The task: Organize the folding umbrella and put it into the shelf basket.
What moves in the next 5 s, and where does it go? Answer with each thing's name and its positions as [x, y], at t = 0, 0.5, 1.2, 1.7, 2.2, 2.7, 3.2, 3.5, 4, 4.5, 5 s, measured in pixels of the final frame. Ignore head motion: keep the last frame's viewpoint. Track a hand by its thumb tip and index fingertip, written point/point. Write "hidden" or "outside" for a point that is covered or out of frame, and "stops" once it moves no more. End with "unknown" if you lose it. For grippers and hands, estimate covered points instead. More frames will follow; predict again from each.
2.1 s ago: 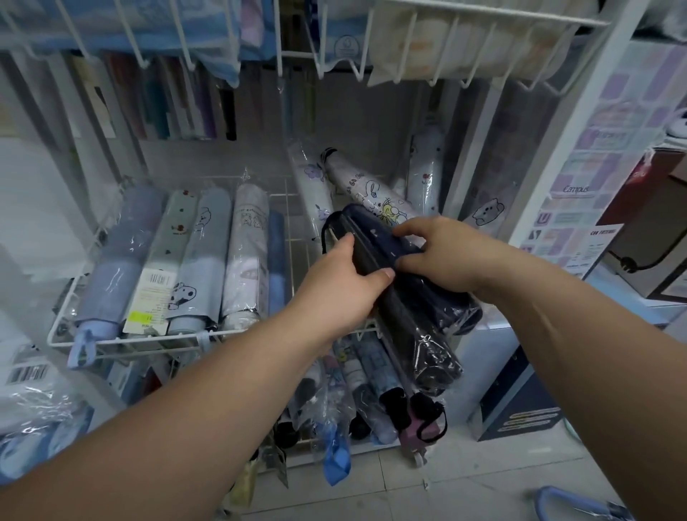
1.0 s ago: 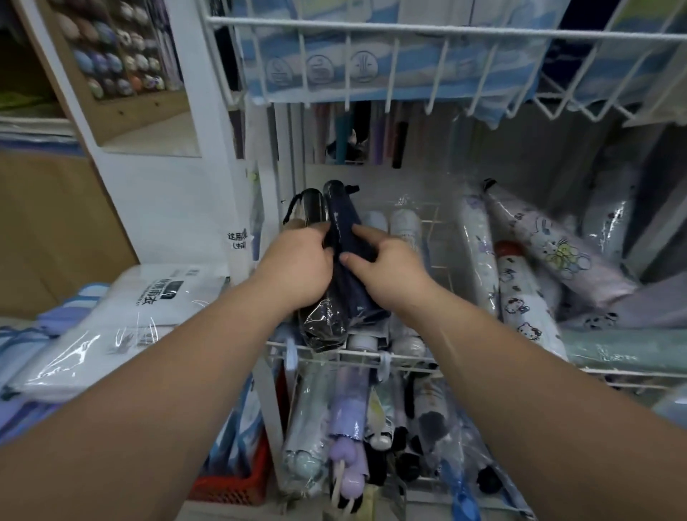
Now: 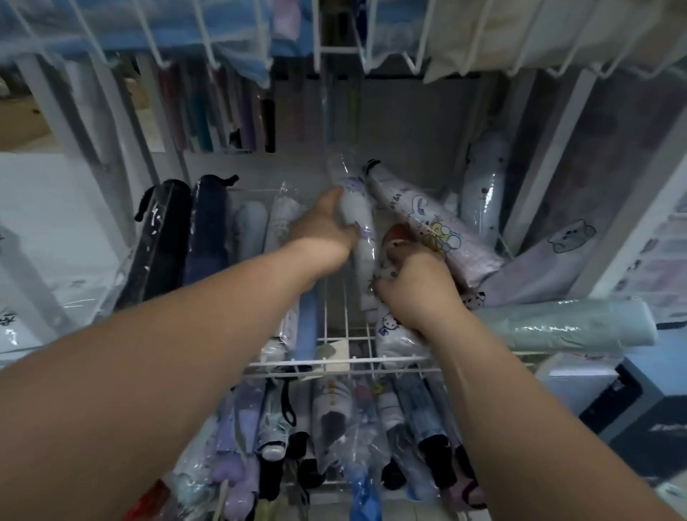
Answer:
slim white folding umbrella: [360, 231] [359, 238] [333, 285] [338, 293] [333, 323] hidden hidden hidden hidden hidden hidden
white Hello Kitty folding umbrella with red end: [398, 295] [400, 295] [395, 300] [389, 296] [365, 268] [312, 278] [317, 279] stops
pink cartoon folding umbrella: [435, 226] [435, 226] [435, 226] [435, 226] [435, 226] [435, 226] [435, 226] [421, 214] [424, 219] [375, 263] [371, 290]
left hand: [360, 226]/[343, 189] [365, 233]/[344, 177] [358, 289]/[349, 235] [361, 278]/[358, 258] [356, 259]/[350, 229] [319, 280]/[325, 255] [330, 302]/[324, 255] [391, 248]/[380, 207] [411, 234]/[400, 198] [376, 273]/[372, 219] [381, 312]/[372, 284]
right hand: [375, 283]/[388, 272] [374, 279]/[386, 267] [376, 275]/[391, 245] [363, 282]/[395, 257] [345, 266]/[374, 237] [320, 280]/[329, 260] [347, 278]/[359, 253] [428, 231]/[434, 203] [429, 232]/[427, 197] [373, 274]/[387, 232] [375, 306]/[374, 270]

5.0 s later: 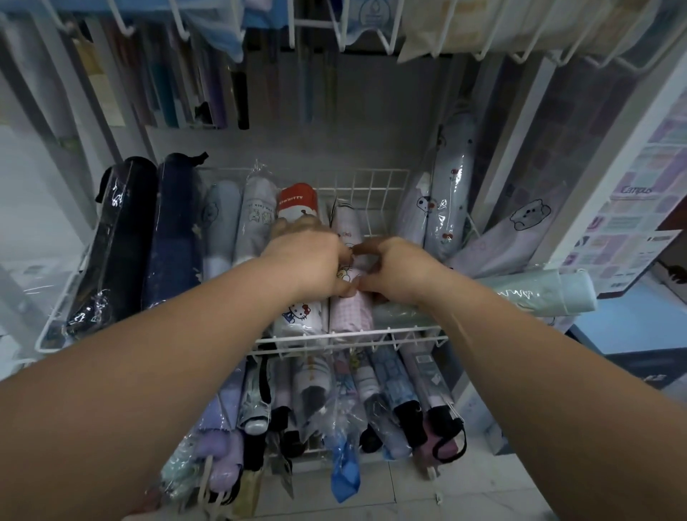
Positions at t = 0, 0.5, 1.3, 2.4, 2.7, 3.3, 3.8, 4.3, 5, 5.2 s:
pink cartoon folding umbrella: [349, 269] [368, 307] stops
mint green folding umbrella: [499, 298] [499, 298] [584, 310] [403, 212] [388, 246] [336, 259] [332, 261] [345, 262] [343, 251] [343, 251]
lavender folding umbrella with dog print: [502, 245] [502, 245] [502, 245] [502, 245] [502, 245] [502, 245] [502, 245] [490, 251] [479, 226] [458, 216]
left hand: [359, 290]/[350, 263] [424, 296]/[423, 254] [470, 319]/[490, 270] [382, 186]/[375, 171] [359, 219]/[355, 189] [331, 259]/[337, 231] [343, 290]/[330, 237] [377, 270]/[356, 226] [465, 255]/[466, 207] [453, 226]/[444, 187]
right hand: [352, 284]/[351, 250] [454, 260]/[459, 230] [506, 284]/[583, 257] [389, 245]/[413, 180] [380, 245]/[396, 205] [326, 253]/[339, 220] [338, 271]/[339, 234] [454, 257]/[463, 240] [490, 272]/[490, 233] [484, 259]/[485, 216]

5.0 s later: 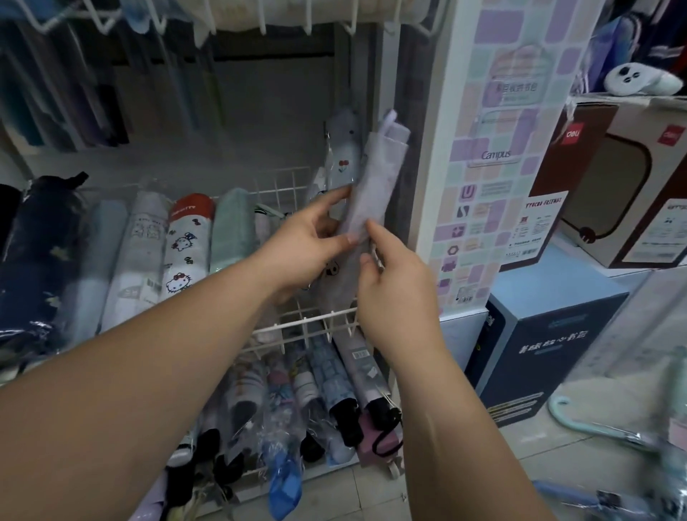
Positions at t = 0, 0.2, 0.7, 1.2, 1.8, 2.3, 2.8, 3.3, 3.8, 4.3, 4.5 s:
lavender folding umbrella with dog print: [365, 209] [341, 202] [238, 210] [157, 258] [149, 239] stops
lilac cartoon folding umbrella: [316, 191] [316, 191] [316, 191] [316, 191] [316, 191] [313, 241] [317, 238] [295, 257] [308, 276] [291, 269] [291, 269]
pale blue folding umbrella with small prints: [342, 156] [342, 156] [342, 156] [342, 156] [328, 192] [342, 196] [335, 193] [319, 208] [320, 222] [313, 247] [318, 254]
left hand: [356, 240]/[353, 193] [337, 212]/[327, 176] [230, 206]/[218, 166] [165, 253]/[153, 218] [298, 215]/[293, 178] [324, 231]/[310, 188] [331, 234]/[308, 179] [309, 251]/[311, 206] [315, 288]/[328, 257] [304, 290]/[305, 251] [305, 295]/[305, 253]
right hand: [370, 252]/[369, 214] [361, 239]/[357, 197] [233, 233]/[250, 183] [170, 264]/[172, 232] [335, 227]/[346, 186] [352, 215]/[357, 175] [341, 217]/[362, 182] [328, 237]/[347, 204] [325, 230]/[343, 182] [340, 251]/[347, 229] [348, 263]/[341, 245]

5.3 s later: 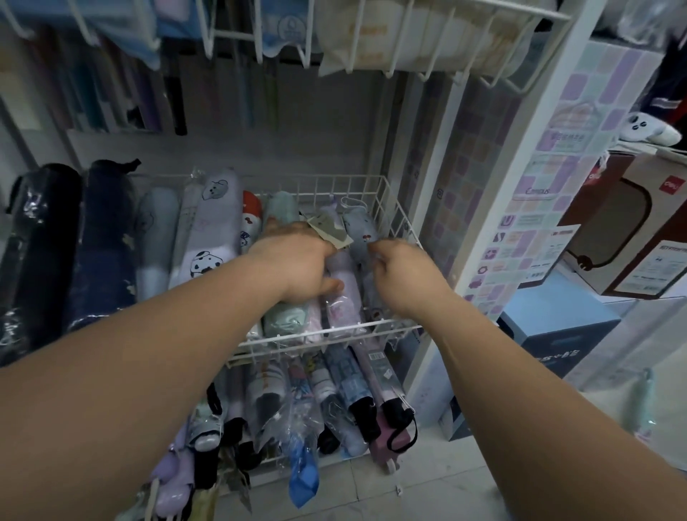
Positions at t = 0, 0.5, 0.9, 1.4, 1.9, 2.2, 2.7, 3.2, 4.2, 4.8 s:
black folding umbrella: [38, 258] [38, 258] [38, 258] [38, 258] [38, 258] [38, 258] [38, 258] [38, 258] [57, 269] [50, 258]
navy folding umbrella: [104, 247] [104, 247] [104, 247] [104, 247] [104, 247] [104, 247] [104, 247] [104, 247] [113, 249] [315, 224]
lavender folding umbrella with dog print: [210, 236] [217, 256] [221, 254] [354, 217] [396, 254] [400, 255] [400, 253] [379, 243] stops
pale blue folding umbrella with small prints: [368, 261] [362, 245] stops
left hand: [345, 285]/[332, 260] [197, 239]/[204, 209] [216, 247]/[210, 207] [358, 235]/[334, 182] [396, 278]/[384, 236] [400, 276]/[377, 233] [388, 274]/[385, 233] [200, 219]/[211, 192] [107, 260]/[113, 244] [306, 254]/[297, 196]
right hand: [378, 260]/[369, 253] [233, 233]/[241, 217] [219, 239]/[234, 209] [357, 207]/[358, 179] [407, 253]/[397, 229] [412, 251]/[405, 228] [415, 266]/[405, 241] [235, 235]/[242, 222] [92, 253]/[127, 209] [313, 240]/[319, 193]

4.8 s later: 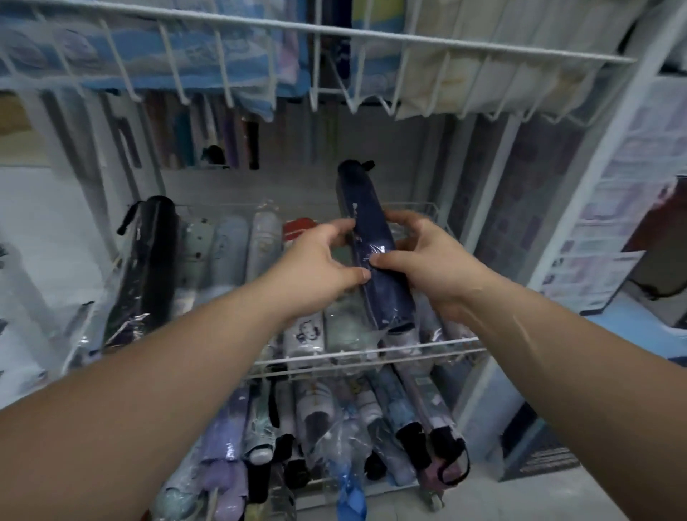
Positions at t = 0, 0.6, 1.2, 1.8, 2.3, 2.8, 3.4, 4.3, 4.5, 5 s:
black folding umbrella: [142, 274] [142, 274] [142, 274] [150, 283] [163, 284] [239, 257] [389, 268] [379, 280] stops
navy folding umbrella: [376, 247] [422, 281] [418, 278] stops
left hand: [366, 275]/[357, 222] [428, 303]/[410, 261] [405, 285]/[393, 249] [182, 252]/[189, 238] [139, 276]/[142, 251] [228, 247]/[234, 218] [395, 271]/[388, 237] [396, 322]/[383, 263] [389, 320]/[377, 260] [382, 318]/[364, 256]
right hand: [372, 262]/[377, 219] [416, 285]/[420, 269] [414, 284]/[406, 260] [215, 261]/[221, 235] [156, 276]/[165, 249] [239, 249]/[237, 222] [400, 260]/[393, 234] [385, 318]/[379, 260] [382, 304]/[374, 261] [382, 285]/[374, 249]

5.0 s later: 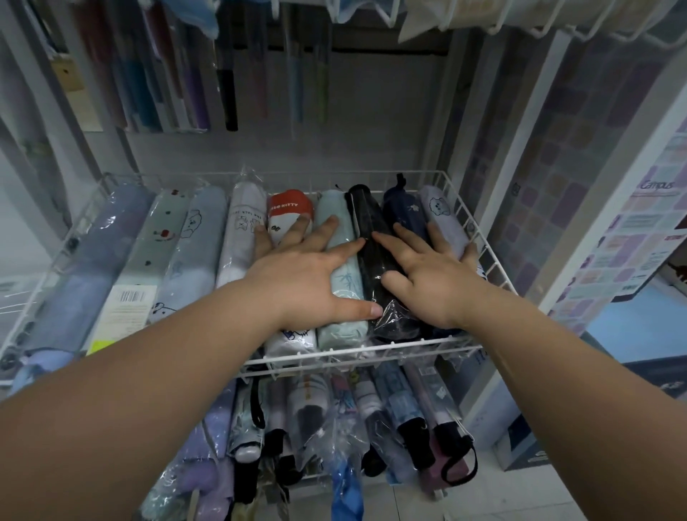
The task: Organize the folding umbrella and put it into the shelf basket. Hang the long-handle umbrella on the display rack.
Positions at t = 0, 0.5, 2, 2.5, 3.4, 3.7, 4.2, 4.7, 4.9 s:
left hand: [381, 309]/[362, 234] [371, 295]/[347, 229] [662, 501]/[608, 412] outside outside outside outside [645, 496]/[662, 492] [642, 455]/[650, 436]
right hand: [382, 268]/[374, 226] [376, 271]/[375, 230] [629, 470]/[613, 417] outside outside outside outside outside outside

